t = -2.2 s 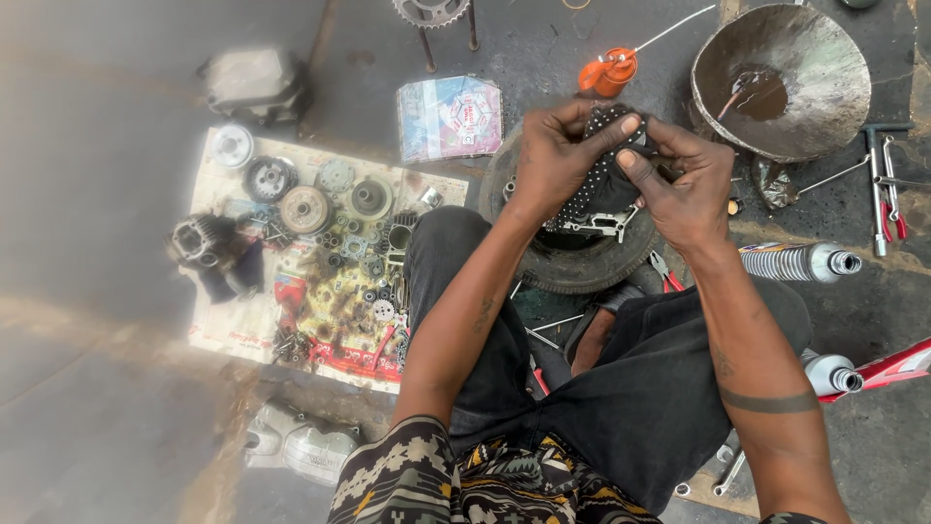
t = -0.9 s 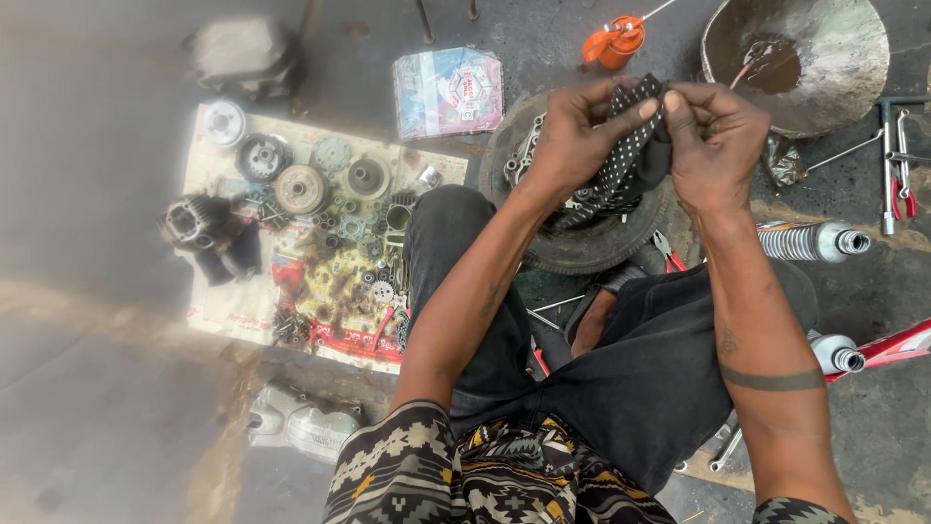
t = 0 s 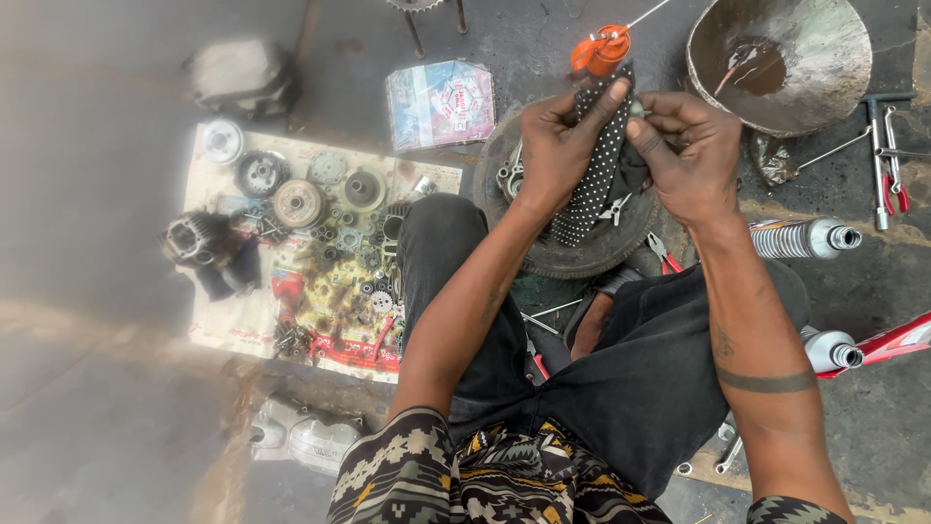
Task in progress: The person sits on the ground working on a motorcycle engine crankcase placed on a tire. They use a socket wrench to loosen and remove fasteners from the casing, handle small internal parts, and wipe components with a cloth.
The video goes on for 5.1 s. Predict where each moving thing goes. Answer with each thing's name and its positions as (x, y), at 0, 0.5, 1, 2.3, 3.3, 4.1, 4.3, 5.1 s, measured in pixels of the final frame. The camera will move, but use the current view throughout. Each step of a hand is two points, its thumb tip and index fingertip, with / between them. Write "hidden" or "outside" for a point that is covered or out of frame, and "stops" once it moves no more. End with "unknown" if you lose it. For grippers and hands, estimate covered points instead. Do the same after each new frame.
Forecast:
black polka-dot cloth: (598, 160) (627, 159) (571, 176) (541, 308) stops
small round metal gear: (636, 112) (620, 124) (605, 135) (582, 99) (559, 129) (550, 143) stops
left hand: (620, 95)/(624, 88) (635, 119)/(638, 104) (598, 102)/(594, 101) (566, 102)/(569, 90) (525, 172)/(535, 148) (525, 169)/(540, 151) (532, 161)/(535, 151) (523, 166)/(543, 160)
right hand: (633, 117)/(639, 105) (652, 118)/(659, 94) (628, 119)/(633, 108) (599, 104)/(599, 103) (567, 131)/(570, 124) (562, 142)/(565, 133) (559, 143)/(563, 134) (553, 145)/(548, 130)

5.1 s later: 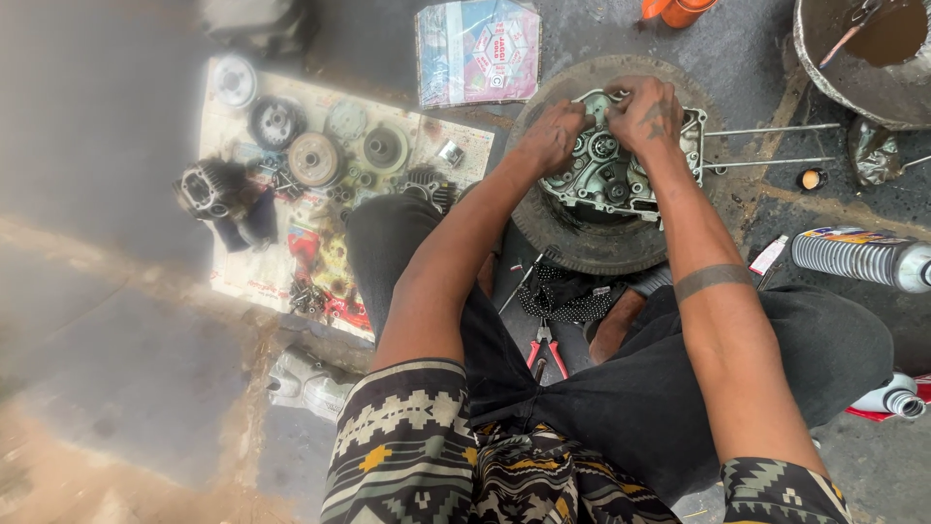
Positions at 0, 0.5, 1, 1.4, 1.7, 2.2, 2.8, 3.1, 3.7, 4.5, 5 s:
left hand: (568, 132)/(595, 124) (577, 128)/(590, 125) (580, 130)/(588, 132) (575, 133)/(589, 132) (575, 135)/(592, 130) (575, 128)/(589, 132) (572, 135)/(593, 125) (574, 158)/(591, 126) (577, 147)/(587, 116) (582, 98)/(586, 85) (584, 137)/(580, 111)
right hand: (610, 109)/(608, 89) (609, 121)/(595, 100) (609, 119)/(594, 101) (610, 117)/(594, 106) (610, 120)/(596, 104) (614, 110)/(602, 113) (604, 118)/(601, 115) (607, 125)/(597, 111) (613, 93)/(602, 95) (606, 94)/(606, 79) (609, 89)/(608, 80)

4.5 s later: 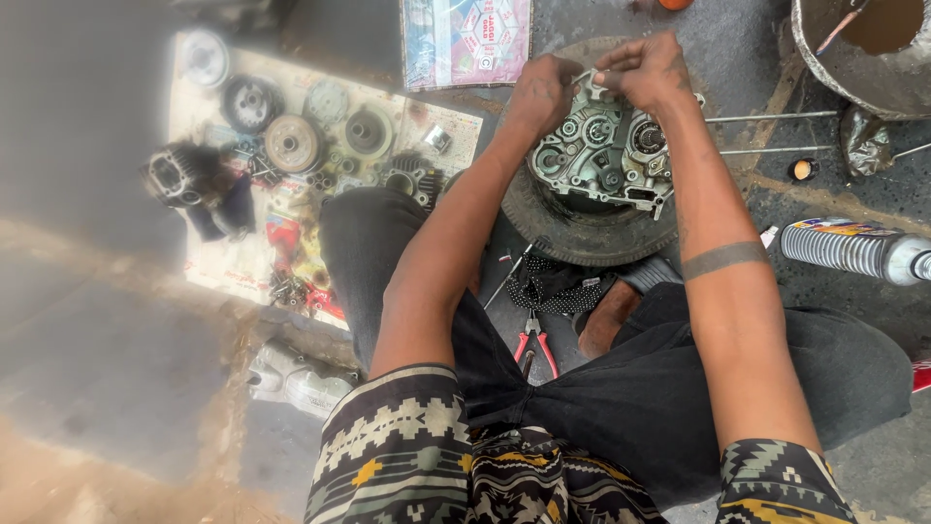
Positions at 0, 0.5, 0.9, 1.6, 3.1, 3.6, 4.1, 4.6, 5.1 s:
left hand: (576, 83)/(581, 70) (578, 125)/(575, 98) (571, 127)/(577, 101) (576, 151)/(587, 107) (575, 135)/(583, 111) (570, 141)/(588, 110) (570, 131)/(586, 109) (589, 93)/(572, 68) (587, 90)/(579, 77)
right hand: (602, 79)/(601, 63) (604, 74)/(604, 64) (603, 77)/(604, 65) (607, 81)/(596, 74) (598, 95)/(597, 79) (598, 102)/(592, 91) (599, 100)/(599, 89) (597, 96)/(606, 85) (616, 100)/(608, 81)

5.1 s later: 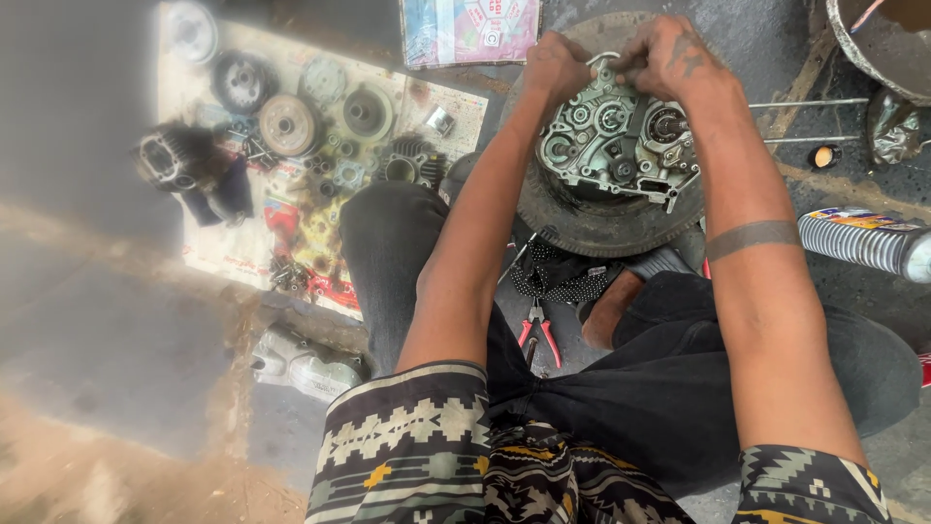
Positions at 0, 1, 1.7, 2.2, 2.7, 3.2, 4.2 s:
left hand: (592, 74)/(583, 60) (603, 85)/(579, 64) (593, 92)/(584, 74) (592, 73)/(559, 59) (596, 77)/(574, 66) (585, 70)/(566, 50) (598, 72)/(581, 50)
right hand: (622, 85)/(614, 64) (615, 86)/(618, 71) (617, 93)/(619, 77) (616, 93)/(614, 77) (617, 94)/(617, 79) (617, 92)/(616, 77) (638, 88)/(631, 75)

